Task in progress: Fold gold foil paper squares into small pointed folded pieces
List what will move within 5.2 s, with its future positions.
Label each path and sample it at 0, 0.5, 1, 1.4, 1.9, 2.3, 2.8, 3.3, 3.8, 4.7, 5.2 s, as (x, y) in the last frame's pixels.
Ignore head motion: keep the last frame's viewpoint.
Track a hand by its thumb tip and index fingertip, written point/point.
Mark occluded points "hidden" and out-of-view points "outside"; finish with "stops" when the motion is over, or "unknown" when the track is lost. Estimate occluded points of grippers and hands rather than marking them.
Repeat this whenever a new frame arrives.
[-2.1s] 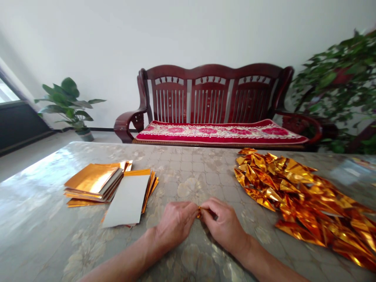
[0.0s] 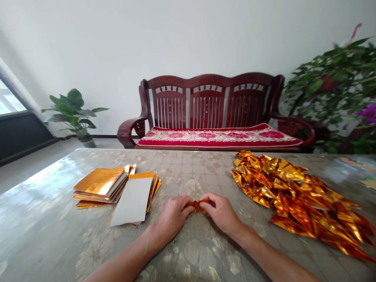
left hand: (192, 206)/(194, 210) (193, 205)/(193, 214) (194, 207)/(195, 214) (195, 210)/(193, 217) (193, 217)/(196, 221) (192, 213)/(194, 218) (191, 204)/(193, 205) (192, 205)/(196, 209) (192, 204)/(196, 209) (190, 206)/(192, 208) (184, 205)/(197, 203)
right hand: (201, 203)/(200, 206) (202, 204)/(201, 206) (203, 204)/(202, 210) (204, 206)/(204, 213) (205, 209)/(203, 217) (205, 207)/(202, 216) (205, 204)/(200, 203) (205, 204)/(202, 209) stops

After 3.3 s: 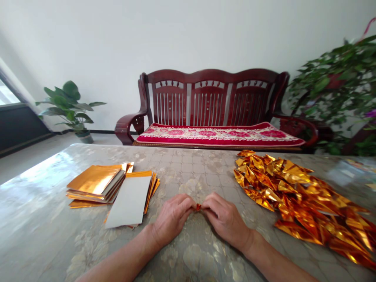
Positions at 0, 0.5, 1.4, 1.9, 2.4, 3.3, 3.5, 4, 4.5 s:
left hand: (192, 207)/(197, 211) (192, 206)/(196, 211) (190, 207)/(192, 210) (184, 207)/(197, 206) (189, 206)/(197, 206) (189, 207)/(196, 209) (191, 207)/(195, 209) (190, 207)/(194, 210) (188, 208)/(194, 209)

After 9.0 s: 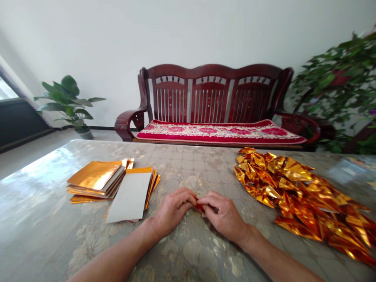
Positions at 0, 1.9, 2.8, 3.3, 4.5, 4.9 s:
small folded gold foil piece: (199, 206) (200, 204) (198, 197) (194, 195) (196, 201) (195, 199)
right hand: (205, 204)/(196, 205) (206, 201)/(203, 206) (209, 201)/(203, 201) (207, 203)/(202, 202) (203, 203)/(199, 204) (202, 200)/(197, 202)

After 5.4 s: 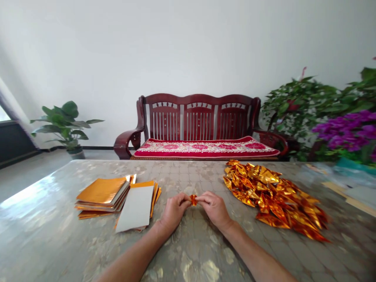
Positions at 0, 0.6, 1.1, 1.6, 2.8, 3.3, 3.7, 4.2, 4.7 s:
left hand: (189, 201)/(191, 204) (187, 202)/(189, 197) (188, 201)/(191, 208) (189, 201)/(192, 208) (187, 208)/(189, 212) (186, 210)/(190, 212) (186, 209)/(190, 212) (186, 201)/(187, 206) (185, 202)/(185, 209)
right hand: (198, 199)/(193, 199) (196, 200)/(193, 195) (197, 200)/(194, 197) (197, 200)/(193, 201) (196, 203)/(193, 207) (196, 203)/(192, 207) (196, 203)/(192, 207) (200, 199)/(194, 197) (200, 202)/(191, 201)

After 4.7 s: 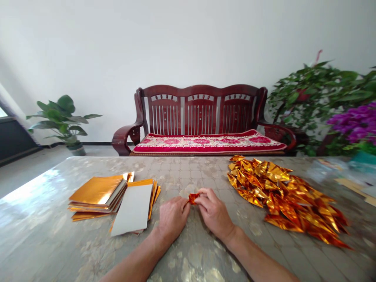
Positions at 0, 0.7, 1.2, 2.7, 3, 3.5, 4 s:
left hand: (187, 202)/(187, 210) (189, 202)/(188, 199) (186, 203)/(189, 204) (189, 208)/(193, 207) (185, 202)/(187, 201) (187, 197)/(190, 198) (185, 207)/(195, 202)
right hand: (202, 203)/(193, 202) (200, 204)/(192, 206) (200, 205)/(193, 207) (198, 202)/(198, 207) (208, 202)/(199, 196) (206, 199)/(199, 202) (207, 198)/(201, 200)

